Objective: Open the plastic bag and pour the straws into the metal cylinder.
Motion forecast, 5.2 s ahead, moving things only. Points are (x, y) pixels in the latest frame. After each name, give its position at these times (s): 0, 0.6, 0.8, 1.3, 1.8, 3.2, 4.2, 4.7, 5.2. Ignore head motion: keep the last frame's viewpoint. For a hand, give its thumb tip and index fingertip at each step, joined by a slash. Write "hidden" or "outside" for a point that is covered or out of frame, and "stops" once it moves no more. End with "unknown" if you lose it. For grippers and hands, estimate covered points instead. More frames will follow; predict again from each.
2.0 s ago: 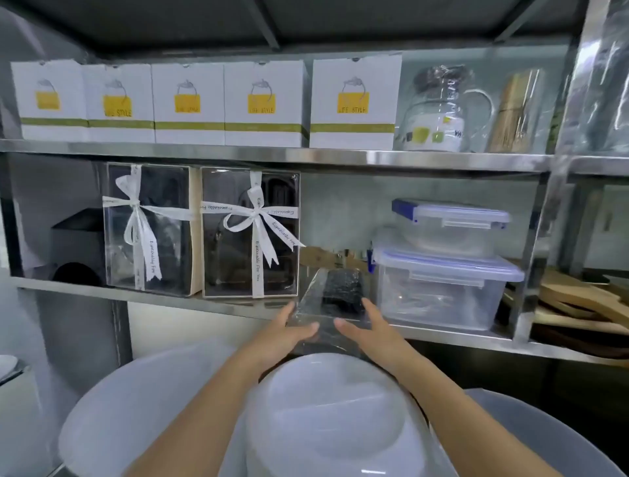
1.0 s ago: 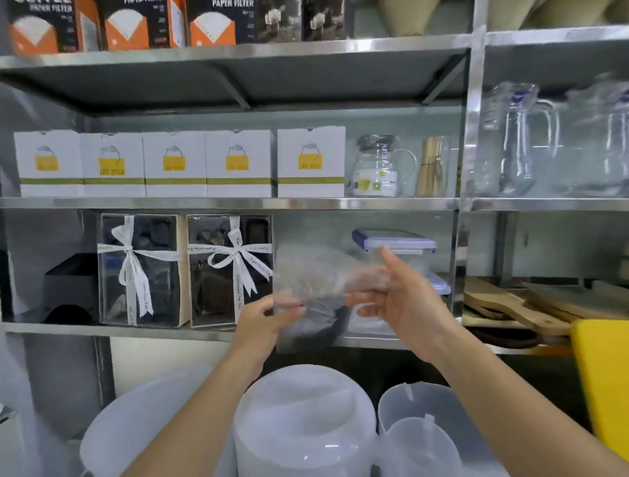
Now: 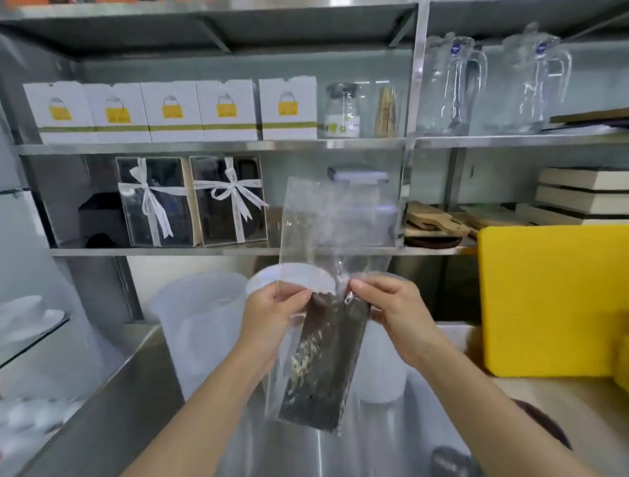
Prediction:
clear plastic bag: (326, 293) (362, 424) (366, 448) outside outside (449, 350) (498, 341) (509, 321) (592, 334)
bunch of black straws: (324, 362) outside outside outside outside outside (494, 431) (543, 429) outside
left hand: (308, 293)/(309, 292) (398, 462)/(329, 378) outside/(353, 398) (354, 439)/(366, 437) (403, 435)/(392, 443) (432, 412)/(356, 357) (411, 370)/(405, 366) (366, 315)/(341, 300) (434, 297)/(426, 292)
right hand: (350, 284)/(341, 289) (353, 407)/(379, 419) (352, 438)/(387, 449) (417, 441)/(450, 476) (413, 416)/(428, 435) (523, 431)/(521, 416) (562, 407)/(551, 387) (616, 378)/(618, 370) outside

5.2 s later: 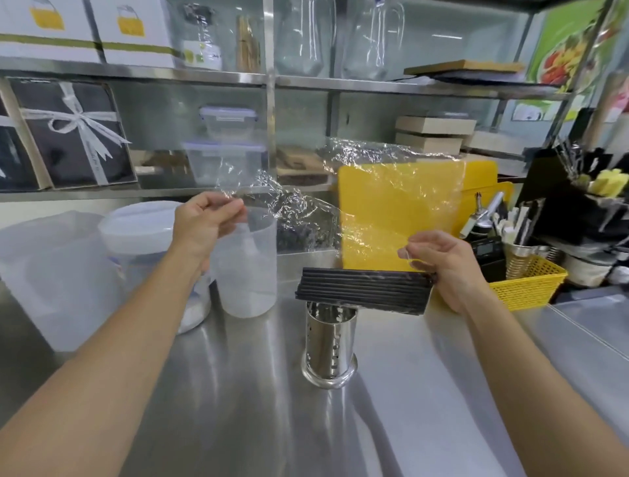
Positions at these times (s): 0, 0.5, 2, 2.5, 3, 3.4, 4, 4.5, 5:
clear plastic bag: (344, 221) (398, 225) (395, 235) (404, 234) (393, 236) (378, 221) (340, 222) (342, 224) (334, 221)
bunch of black straws: (364, 290) (432, 295) (446, 302) (424, 303) (419, 300) (408, 283) (376, 273) (351, 289) (334, 306)
left hand: (243, 206)/(232, 201) (304, 228)/(303, 221) (288, 212)/(293, 218) (304, 211)/(309, 199) (293, 226)/(297, 212) (274, 248)/(275, 240) (283, 239)/(258, 209) (279, 221)/(280, 217) (269, 225)/(269, 220)
right hand: (406, 245)/(408, 241) (477, 251)/(483, 249) (482, 257)/(490, 254) (488, 247)/(492, 246) (476, 241)/(479, 240) (438, 208)/(441, 205) (375, 184)/(376, 182) (395, 156)/(398, 147) (393, 213)/(388, 210)

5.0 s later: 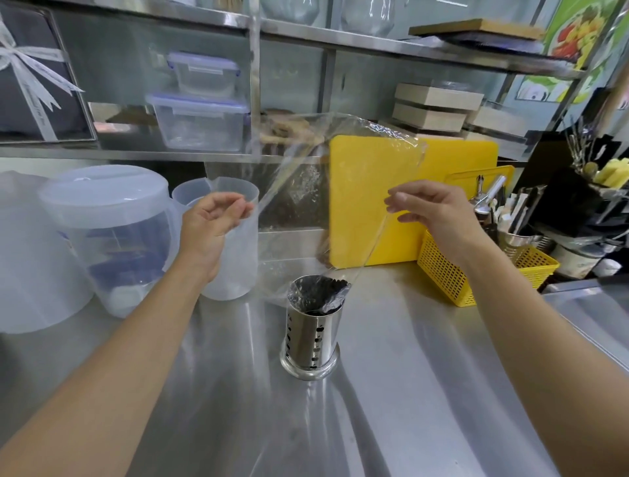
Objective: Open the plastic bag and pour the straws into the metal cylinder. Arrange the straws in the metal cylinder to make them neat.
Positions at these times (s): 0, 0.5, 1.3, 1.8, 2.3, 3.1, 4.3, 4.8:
clear plastic bag: (324, 202) (311, 198) (377, 154) (467, 301) (468, 408) (464, 422) (416, 340) (416, 340)
bunch of black straws: (318, 297) (318, 298) (318, 298) (318, 298) (318, 298) (318, 298) (326, 288) (316, 281)
left hand: (246, 203)/(246, 197) (219, 186)/(222, 183) (260, 153)/(266, 156) (394, 280)/(378, 259) (408, 372)/(403, 362) (407, 362)/(405, 353) (346, 301)/(331, 279) (324, 273)/(317, 260)
right hand: (394, 196)/(388, 193) (379, 196)/(380, 188) (469, 176)/(467, 182) (553, 287)/(558, 296) (526, 378)/(528, 385) (458, 345)/(461, 344) (331, 297)/(328, 286) (318, 272)/(325, 269)

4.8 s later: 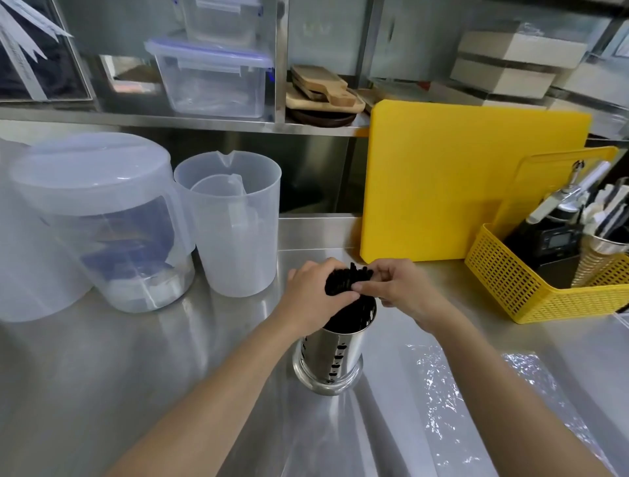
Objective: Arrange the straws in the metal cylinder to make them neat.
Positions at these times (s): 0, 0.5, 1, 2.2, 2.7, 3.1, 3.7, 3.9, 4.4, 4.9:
bunch of black straws: (349, 298) (340, 297) stops
single black straw: hidden hidden hidden hidden hidden hidden (325, 254) (329, 229) (302, 219) (376, 255)
left hand: (360, 288)/(351, 269) (339, 270)/(328, 248) (342, 271)/(340, 250) (347, 262)/(344, 249) (332, 282)/(326, 247) (333, 282)/(317, 239) (329, 249)/(329, 240) (332, 236)/(336, 231) (284, 208)/(287, 209) (307, 256)/(302, 252)
right hand: (352, 285)/(362, 284) (350, 278)/(351, 270) (344, 276)/(345, 272) (339, 278)/(341, 267) (333, 273)/(333, 263) (318, 253)/(318, 254) (317, 218)/(320, 223) (320, 179)/(323, 184) (333, 248)/(321, 215) (367, 205)/(376, 229)

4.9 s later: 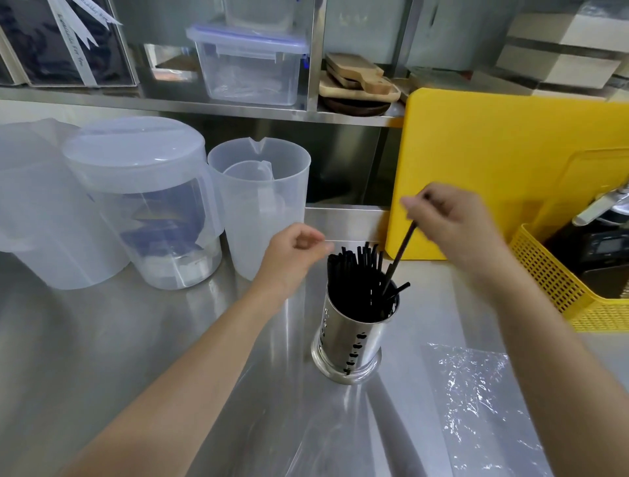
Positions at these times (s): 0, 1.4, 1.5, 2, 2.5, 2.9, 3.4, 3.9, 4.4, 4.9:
bunch of black straws: (360, 287) (358, 296) (358, 296) (358, 296) (361, 293) (365, 293) (365, 293) (365, 293) (365, 293) (377, 297)
pair of black straws: hidden hidden hidden hidden hidden (357, 256) (371, 223) (377, 234) (385, 269) hidden
left hand: (333, 244)/(328, 240) (342, 265)/(345, 257) (346, 264)/(347, 258) (339, 275)/(348, 257) (346, 252)/(350, 244) (368, 215)/(374, 197) (381, 236)/(388, 230) (371, 208)/(384, 219) (363, 225)/(368, 225) (398, 250)/(391, 236)
right hand: (398, 193)/(406, 219) (346, 267)/(343, 255) (343, 269)/(342, 257) (347, 273)/(340, 263) (342, 260)/(346, 252) (349, 227)/(344, 228) (393, 182)/(401, 169) (376, 245)/(368, 218) (363, 255)/(380, 266) (395, 255)/(401, 261)

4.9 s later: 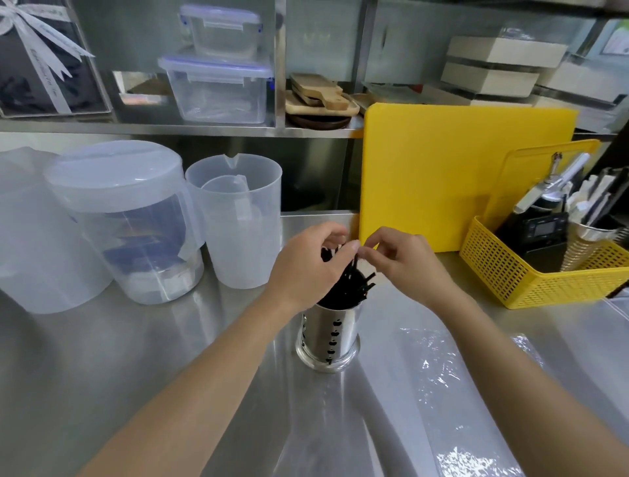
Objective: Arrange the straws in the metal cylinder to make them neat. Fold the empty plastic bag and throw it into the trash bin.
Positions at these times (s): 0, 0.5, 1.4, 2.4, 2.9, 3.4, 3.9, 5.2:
clear plastic bag: (467, 403) (467, 403) (505, 466) (560, 427) outside outside outside outside
bunch of black straws: (346, 285) (329, 275) stops
left hand: (357, 240)/(352, 230) (485, 403)/(468, 358) (427, 423)/(388, 362) (416, 356)/(437, 354) (413, 340)/(437, 360) (409, 424)/(402, 372) (493, 433)/(487, 377) (330, 407)/(330, 392)
right hand: (358, 247)/(364, 253) (501, 367)/(510, 343) (554, 452)/(568, 460) (607, 449)/(601, 433) (620, 474)/outside (627, 474)/(602, 469) (498, 474)/(492, 454) (436, 423)/(443, 424)

